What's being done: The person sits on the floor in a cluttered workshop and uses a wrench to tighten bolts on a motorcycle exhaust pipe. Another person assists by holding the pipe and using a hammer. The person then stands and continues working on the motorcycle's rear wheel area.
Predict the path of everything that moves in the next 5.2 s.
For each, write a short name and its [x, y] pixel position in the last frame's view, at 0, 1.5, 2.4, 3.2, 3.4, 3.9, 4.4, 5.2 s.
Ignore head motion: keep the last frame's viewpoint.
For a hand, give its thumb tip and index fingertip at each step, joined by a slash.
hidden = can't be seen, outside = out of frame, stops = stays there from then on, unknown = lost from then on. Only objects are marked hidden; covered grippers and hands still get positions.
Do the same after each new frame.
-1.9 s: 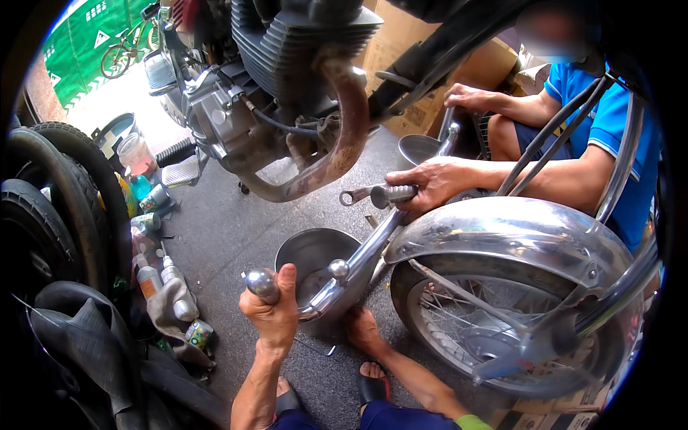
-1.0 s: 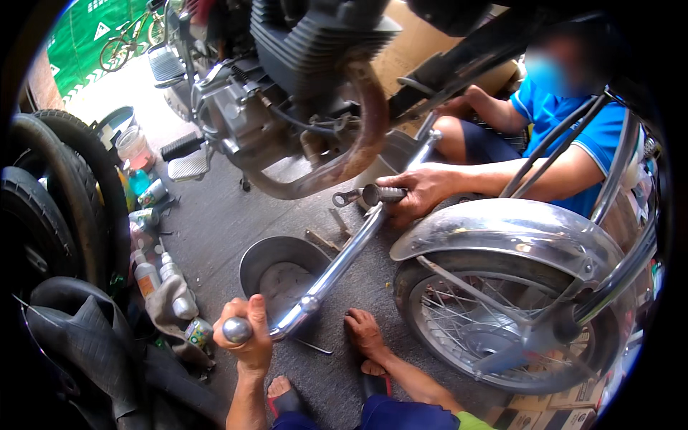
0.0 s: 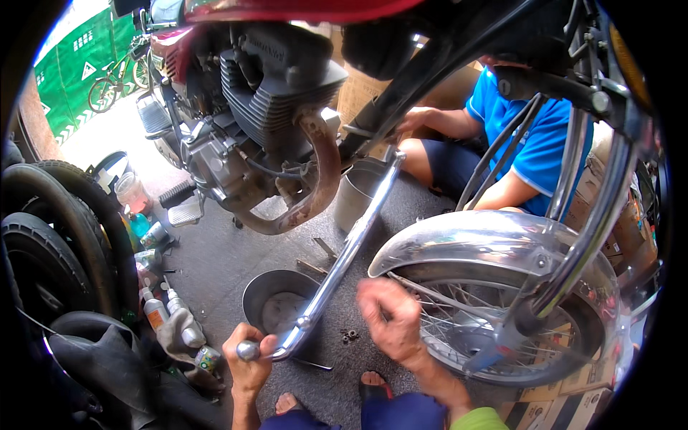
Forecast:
chrome crash bar with attached buckets: [355, 241] [376, 231] stops
metal U-bolt: [358, 131] hidden [380, 126] [385, 123] [388, 120] [385, 116] [381, 114] [374, 117]
left hand: [273, 335]/[259, 340] [351, 116]/[353, 123] [335, 118]/[341, 105] [357, 117]/[369, 105] [355, 118]/[369, 110] [367, 119]/[369, 107] [367, 119]/[371, 105] [355, 132]/[364, 109]
right hand: [367, 298]/[365, 289] [388, 125]/[373, 113] [382, 132]/[373, 123] [384, 136]/[377, 129] [387, 137]/[379, 129] [389, 137]/[375, 128] [384, 140]/[385, 118] [386, 127]/[379, 107]

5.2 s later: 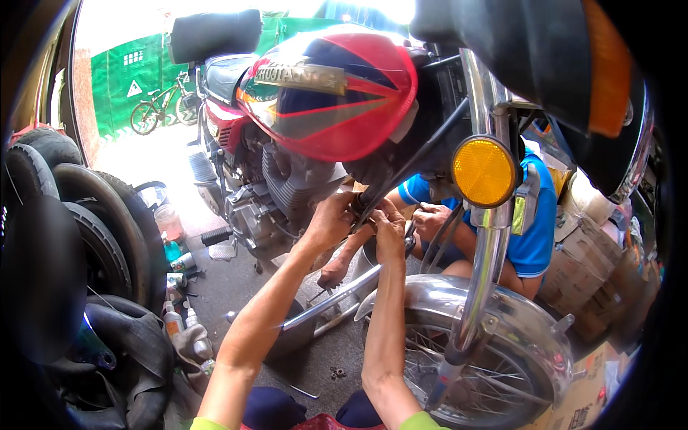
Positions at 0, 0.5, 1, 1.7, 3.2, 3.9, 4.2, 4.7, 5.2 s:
metal U-bolt: [360, 206] [363, 210] [368, 212] [377, 213] [376, 203] [368, 199] stops
left hand: [349, 214]/[357, 198] [353, 215]/[349, 201] [357, 218]/[358, 200] [360, 220]/[362, 192] [369, 206]/[367, 194] [366, 208]/[356, 198] [361, 205]/[360, 199] [355, 211]/[367, 199] [357, 209]/[361, 196]
right hand: [372, 212]/[369, 196] [372, 212]/[370, 197] [381, 212]/[375, 206] [387, 206]/[386, 195] [381, 214]/[382, 204] [371, 212]/[376, 210] [368, 213]/[370, 200] [368, 220]/[369, 204] [364, 212]/[365, 206]

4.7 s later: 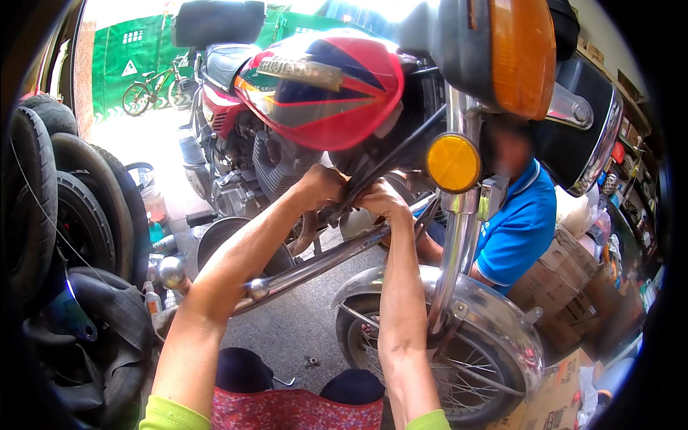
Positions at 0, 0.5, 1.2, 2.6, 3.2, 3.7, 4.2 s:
chrome crash bar with attached buckets: [355, 245] [355, 245] [355, 245] [355, 245] [342, 254] [324, 265] [309, 281]
left hand: [336, 201]/[348, 190] [339, 199]/[343, 188] [341, 200]/[346, 192] [337, 199]/[339, 181] [188, 287]/[162, 255] [201, 289]/[199, 298] [187, 292]/[197, 310]
right hand: [348, 210]/[350, 196] [346, 201]/[347, 197] [350, 194]/[354, 194] [342, 193]/[347, 190] [339, 185]/[345, 194] [368, 226]/[377, 221] [317, 373]/[324, 366]

